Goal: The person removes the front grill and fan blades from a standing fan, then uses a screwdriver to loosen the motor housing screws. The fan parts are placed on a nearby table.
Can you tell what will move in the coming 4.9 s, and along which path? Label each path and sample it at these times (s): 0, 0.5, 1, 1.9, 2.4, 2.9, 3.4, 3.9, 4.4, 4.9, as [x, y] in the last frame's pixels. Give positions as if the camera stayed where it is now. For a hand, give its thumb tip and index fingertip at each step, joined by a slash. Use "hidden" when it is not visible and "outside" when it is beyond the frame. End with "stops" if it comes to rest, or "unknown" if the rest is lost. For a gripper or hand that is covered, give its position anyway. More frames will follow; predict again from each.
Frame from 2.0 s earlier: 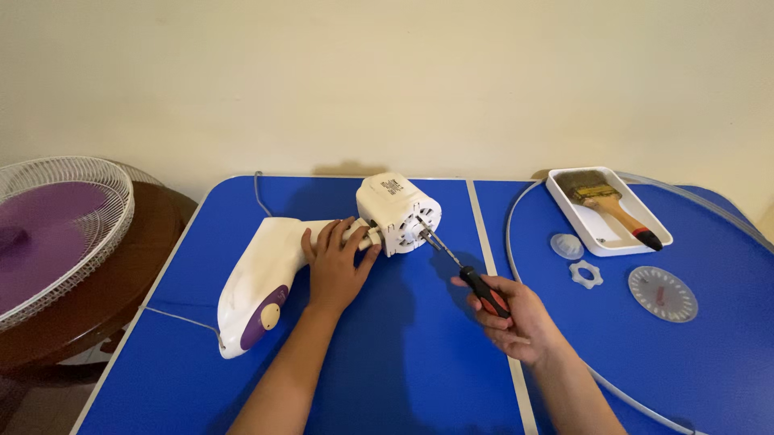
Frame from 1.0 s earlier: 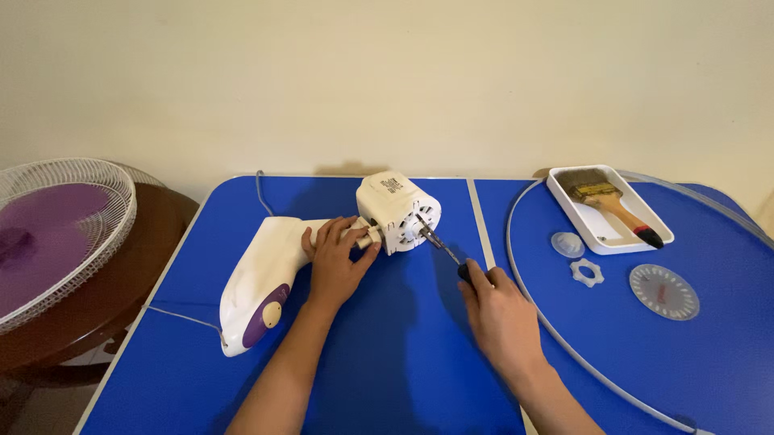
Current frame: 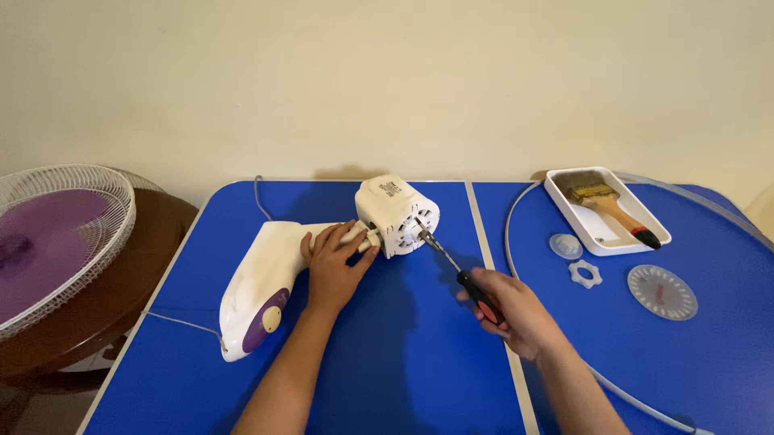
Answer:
red and black screwdriver: [468, 282] [469, 279] [471, 279] [442, 266] [439, 263] [443, 268] [439, 266] stops
left hand: [377, 252]/[365, 235] [376, 253]/[365, 234] [376, 253]/[365, 234] [349, 246]/[333, 228] stops
right hand: [471, 270]/[463, 282] [476, 269]/[459, 288] [478, 270]/[465, 283] [451, 266]/[439, 263] [430, 262]/[433, 271] [434, 255]/[435, 271] [431, 251]/[423, 266] [417, 242]/[409, 259] [407, 231]/[402, 249] [401, 230]/[398, 243]

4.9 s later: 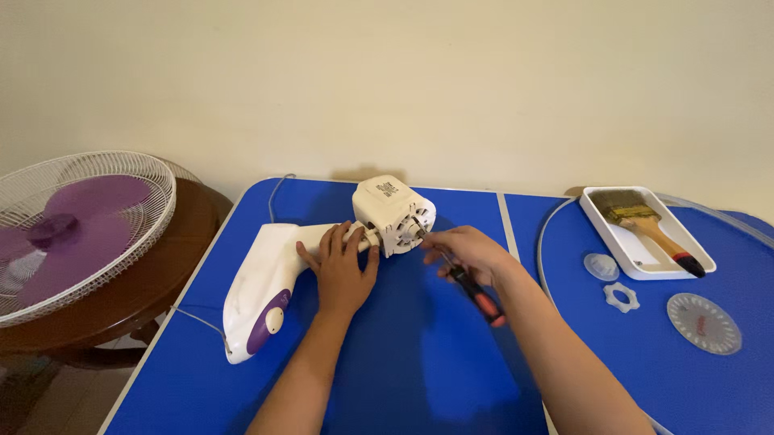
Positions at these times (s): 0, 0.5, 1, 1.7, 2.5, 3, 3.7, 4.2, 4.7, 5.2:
red and black screwdriver: [463, 277] [452, 277] [483, 284] hidden hidden hidden hidden hidden hidden [523, 292]
small metal screw: hidden hidden hidden hidden hidden hidden hidden [415, 219] [418, 221] [487, 250]
left hand: [376, 251]/[361, 230] [376, 251]/[361, 230] [376, 249]/[362, 229] [376, 250]/[364, 231] [378, 250]/[366, 229] [378, 250]/[365, 229] [379, 251]/[365, 230] [377, 250]/[365, 231] [378, 251]/[366, 231] [434, 291]/[433, 261]
right hand: [429, 238]/[425, 250] [421, 236]/[424, 239] [456, 241]/[458, 246] [441, 230]/[445, 227] [417, 218]/[423, 220] [417, 217]/[422, 219] [417, 217]/[423, 221] [412, 223]/[425, 220] [416, 225]/[426, 225] [491, 253]/[493, 246]

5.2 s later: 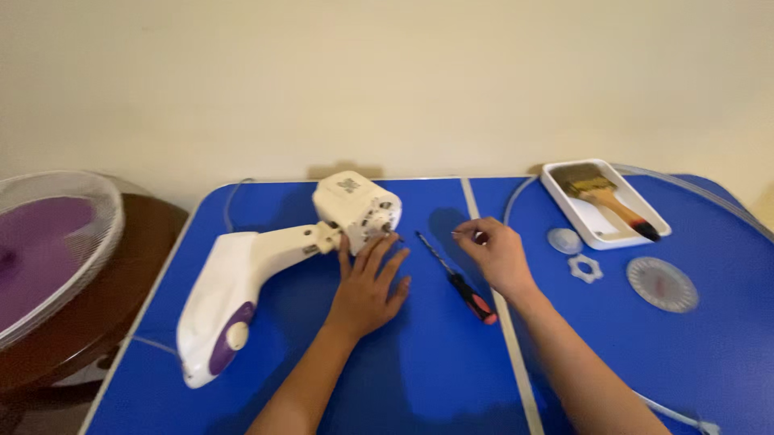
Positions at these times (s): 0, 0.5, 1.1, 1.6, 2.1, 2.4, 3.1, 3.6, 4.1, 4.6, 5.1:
red and black screwdriver: [457, 279] [457, 279] [457, 279] [457, 279] [457, 279] [457, 279] [449, 255] [444, 264] stops
round grey fan grill badge: [662, 284] [662, 284] [622, 276] [604, 280] stops
small metal screw: [455, 233] hidden hidden [591, 275] [595, 277] stops
left hand: [405, 279]/[401, 250] [490, 308]/[485, 283] [494, 311]/[483, 293] [489, 311]/[476, 294] [474, 294]/[475, 281] [382, 267]/[379, 239] [360, 269]/[343, 225] stops
right hand: [459, 236]/[461, 229] [610, 274]/[612, 272] [582, 293]/[584, 288] [594, 282]/[596, 279] [586, 283]/[586, 279] [489, 285]/[500, 275] [454, 262]/[457, 255] [452, 269]/[451, 264] [454, 269]/[451, 265] [451, 271]/[451, 265] [444, 272]/[448, 260]

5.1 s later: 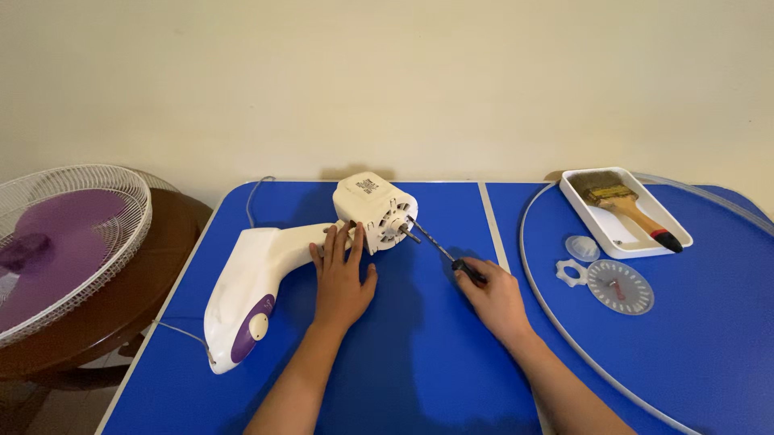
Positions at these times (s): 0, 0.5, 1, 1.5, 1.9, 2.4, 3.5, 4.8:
red and black screwdriver: [458, 265] [460, 265] [446, 247] [440, 242] [447, 252] [447, 265] [446, 261] [448, 268]
left hand: [372, 268]/[358, 224] [380, 254]/[358, 217] [371, 233]/[364, 207] [370, 235]/[364, 211] stops
right hand: [457, 273]/[461, 261] [469, 259]/[453, 277] [455, 247]/[452, 273] [447, 245]/[463, 266] [439, 260]/[454, 264] [439, 252]/[439, 270] [424, 236]/[424, 244] [417, 226]/[416, 239]

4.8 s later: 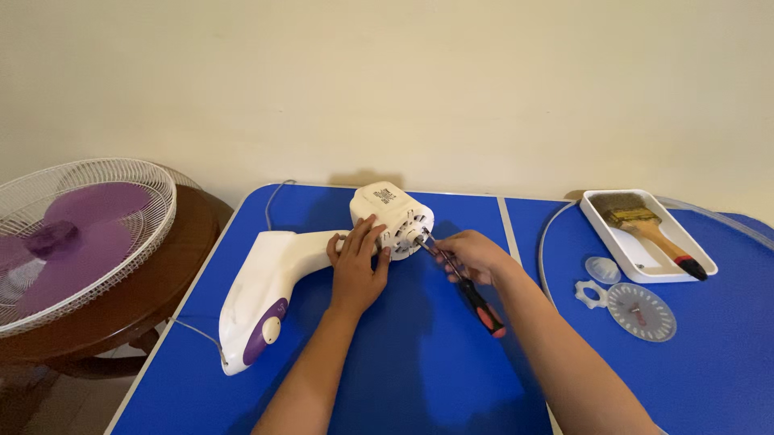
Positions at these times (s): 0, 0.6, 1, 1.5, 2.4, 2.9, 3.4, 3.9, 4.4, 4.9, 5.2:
red and black screwdriver: [467, 288] [465, 289] [463, 294] [488, 295] hidden hidden [493, 286] [493, 286] [493, 286] [500, 302] [512, 285]
small metal screw: hidden hidden hidden hidden [422, 229] [425, 230] [505, 239] [635, 310] [631, 310] stops
left hand: [387, 251]/[383, 227] [388, 252]/[383, 227] [388, 250]/[383, 226] [388, 249]/[384, 226] [387, 250]/[383, 227] [389, 251]/[383, 227] [431, 280]/[435, 252] [523, 342]/[519, 324] [518, 335]/[523, 321] [388, 268]/[381, 234] [382, 266]/[382, 228]
right hand: [435, 242]/[432, 254] [431, 241]/[429, 249] [435, 243]/[434, 245] [453, 253]/[462, 250] [425, 229]/[432, 229] [429, 232]/[433, 236] [509, 256]/[507, 246] [641, 310]/[644, 306] [617, 306]/[614, 297] [486, 313]/[504, 308] [505, 297]/[511, 286]

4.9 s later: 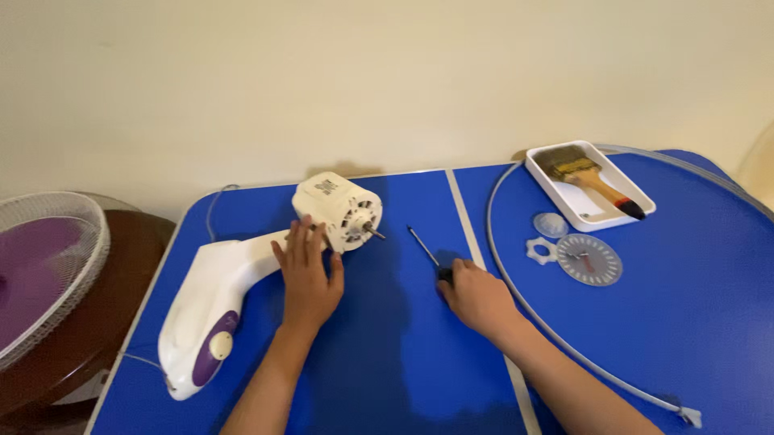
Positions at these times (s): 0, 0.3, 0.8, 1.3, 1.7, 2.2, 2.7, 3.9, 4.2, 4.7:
red and black screwdriver: [441, 271] [446, 253] [399, 271] [393, 270] [393, 269] [393, 270] [382, 264] [389, 283] [390, 271] [392, 274]
right hand: [438, 283]/[457, 275] [451, 264]/[457, 252] [411, 280]/[414, 266] [405, 278]/[410, 263] [404, 274]/[404, 267] [406, 256]/[401, 280] [395, 274]/[409, 268] [380, 270]/[386, 273] [377, 249]/[377, 266] [375, 244]/[372, 262]

